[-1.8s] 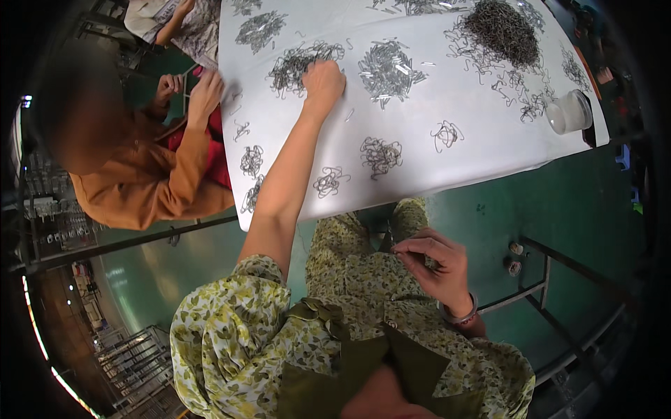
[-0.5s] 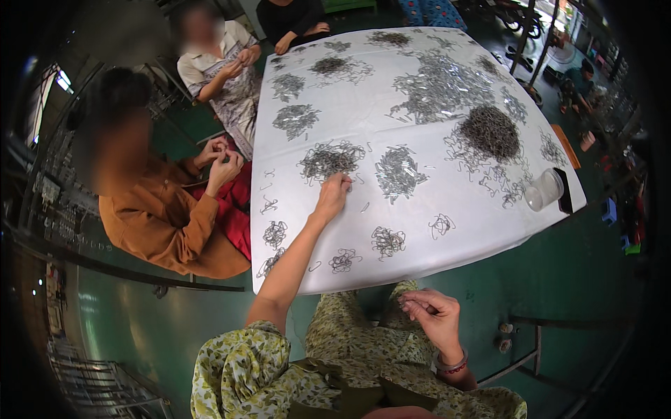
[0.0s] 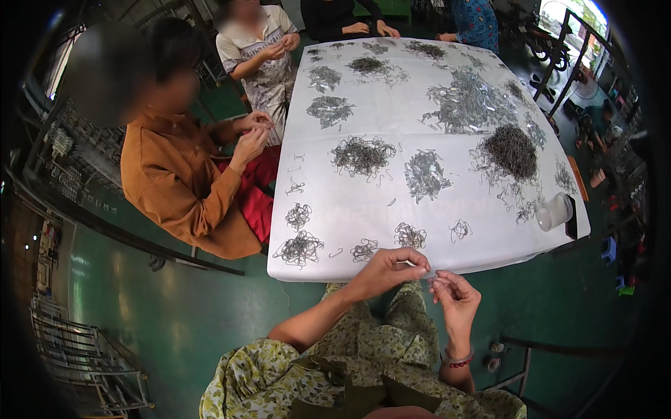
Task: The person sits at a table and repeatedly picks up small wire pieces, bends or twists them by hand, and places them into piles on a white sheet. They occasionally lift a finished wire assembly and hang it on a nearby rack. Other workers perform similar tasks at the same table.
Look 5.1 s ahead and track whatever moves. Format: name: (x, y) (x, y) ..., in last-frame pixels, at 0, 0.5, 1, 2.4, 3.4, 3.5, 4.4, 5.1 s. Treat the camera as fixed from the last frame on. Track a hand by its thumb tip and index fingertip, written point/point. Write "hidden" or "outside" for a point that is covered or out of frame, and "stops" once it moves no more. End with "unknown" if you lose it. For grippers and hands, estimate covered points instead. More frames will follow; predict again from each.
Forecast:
small flat silver clip: hidden hidden hidden (452, 173) (432, 273) (430, 273) hidden hidden
left hand: (422, 269)/(425, 265) (430, 283)/(432, 277) (427, 280)/(431, 272) (424, 279)/(427, 274) (415, 271)/(417, 267) (416, 273)/(417, 268) (384, 199)/(381, 198) (415, 239)/(416, 237)
right hand: (437, 284)/(438, 273) (430, 289)/(437, 274) (433, 284)/(438, 273) (461, 185)/(457, 178) (433, 282)/(433, 274) (432, 281)/(431, 272) (428, 290)/(434, 280) (435, 287)/(440, 275)

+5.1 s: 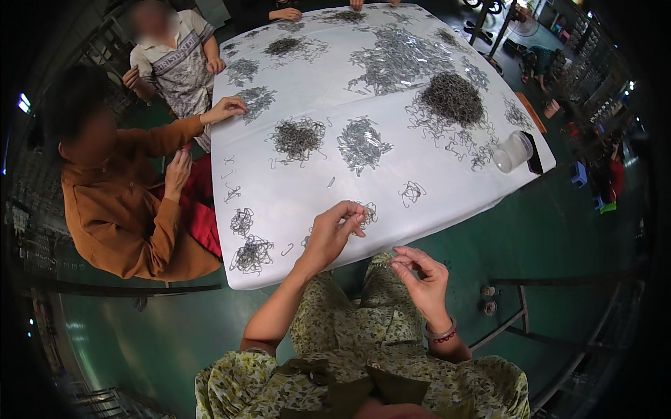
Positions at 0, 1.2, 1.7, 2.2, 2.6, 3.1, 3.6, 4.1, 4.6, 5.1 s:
linked wire hook chain: (389, 264) (374, 267) (386, 265) (378, 268) (379, 264) (382, 261) (375, 259) (372, 268) (379, 271) (378, 265)
left hand: (360, 217)/(361, 215) (375, 262)/(375, 258) (378, 264)/(380, 261) (373, 266)/(376, 262) (375, 262)/(377, 255) (377, 265)/(378, 254) (301, 165)/(298, 168) (282, 156)/(283, 156) (369, 269)/(370, 262) (371, 263)/(373, 258)
right hand: (394, 264)/(396, 250) (388, 145)/(384, 142) (390, 165)/(384, 162) (379, 186)/(377, 181) (389, 272)/(388, 261) (385, 259)/(385, 253) (380, 261)/(376, 258) (379, 268)/(377, 258) (383, 270)/(384, 256) (386, 260)/(387, 249)

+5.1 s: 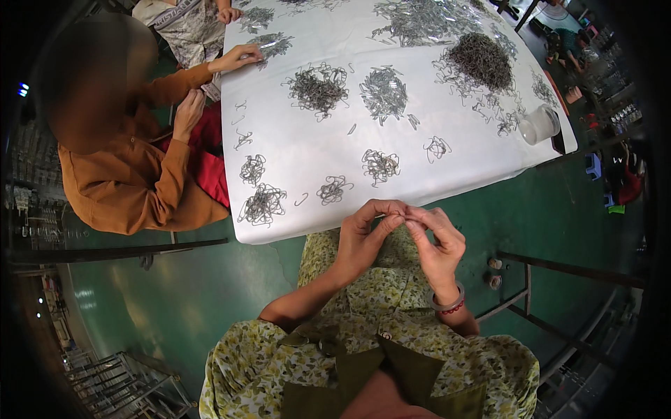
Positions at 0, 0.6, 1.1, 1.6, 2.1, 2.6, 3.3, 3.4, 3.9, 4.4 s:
linked wire hook chain: (405, 221) (392, 211) (387, 209) (378, 211) (376, 212) (384, 229) (371, 221) (370, 224) (372, 220) (389, 207)
left hand: (397, 219)/(399, 213) (384, 209)/(383, 205) (380, 204)/(377, 199) (378, 208)/(374, 204) (373, 218)/(374, 211) (328, 131)/(325, 129) (311, 118)/(308, 117) (309, 120)/(305, 119) (307, 98)/(310, 101) (382, 214)/(382, 212)
right hand: (414, 217)/(416, 204) (412, 122)/(409, 121) (405, 194)/(399, 185) (396, 218)/(391, 206) (390, 214)/(388, 204) (391, 228)/(390, 219) (376, 228)/(372, 219) (377, 231)/(373, 222) (379, 231)/(374, 216) (398, 211)/(396, 194)

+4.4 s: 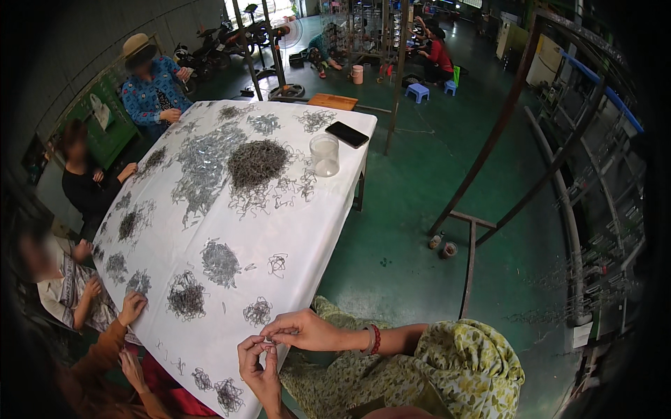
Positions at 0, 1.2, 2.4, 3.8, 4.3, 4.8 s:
left hand: (271, 347)/(269, 346) (267, 352)/(265, 351) (276, 350)/(272, 344) (257, 342)/(248, 331) (192, 322)/(190, 321) (188, 324)/(188, 322)
right hand: (275, 337)/(263, 331) (273, 345)/(262, 340) (252, 260)/(249, 262) (269, 337)/(265, 332) (271, 329)/(265, 325) (274, 324)/(264, 319)

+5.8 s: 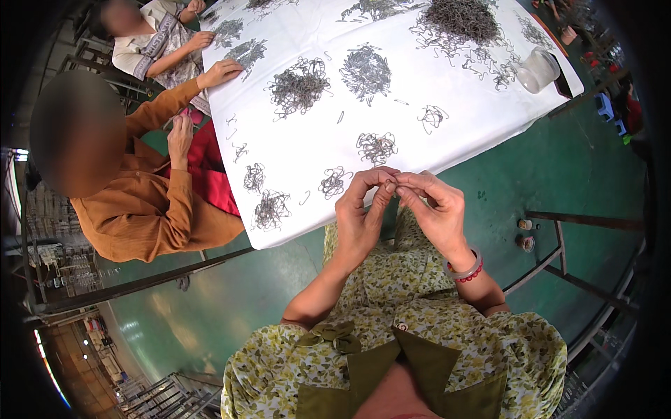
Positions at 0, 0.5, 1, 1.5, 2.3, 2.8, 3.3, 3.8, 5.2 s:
linked wire hook chain: (396, 193) (402, 193) (408, 179) (405, 184) (374, 212) (367, 205) (386, 214) (377, 224) (387, 195)
small bent wire hook: hidden hidden hidden hidden hidden hidden (327, 115) (325, 177) hidden
left hand: (390, 187)/(389, 180) (398, 194)/(397, 186) (399, 186)/(398, 178) (399, 193)/(398, 183) (303, 114)/(301, 114) (273, 106)/(271, 110) (324, 126)/(324, 127) (321, 170)/(320, 166) (386, 180)/(379, 171)
right hand: (404, 187)/(400, 175) (406, 102)/(404, 102) (416, 175)/(414, 166) (405, 181)/(405, 173) (380, 209)/(377, 201) (379, 210)/(372, 196) (395, 210)/(389, 198) (393, 217)/(385, 208) (391, 181)/(386, 163)

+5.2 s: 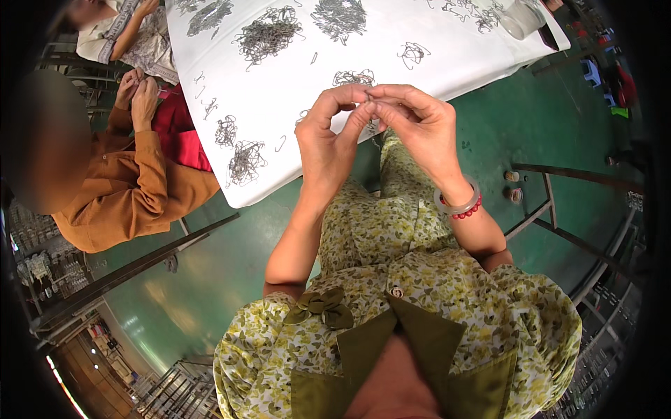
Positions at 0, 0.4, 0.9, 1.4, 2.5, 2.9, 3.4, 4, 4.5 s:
linked wire hook chain: (373, 124) (385, 113) (375, 130) (379, 140) (383, 121) (375, 127) (387, 128) (509, 186) (628, 295)
left hand: (371, 107)/(363, 99) (377, 117)/(374, 107) (366, 131)/(365, 124) (369, 128)/(368, 122) (332, 90)/(327, 74) (248, 66)/(246, 65) (346, 68)/(348, 62) (414, 81)/(416, 73) unknown
right hand: (376, 108)/(370, 89) (408, 53)/(402, 45) (355, 27)/(351, 28) (363, 34)/(361, 30) (401, 114)/(399, 103) (401, 105)/(397, 91) (411, 103)/(409, 84) (450, 103)/(450, 80) unknown

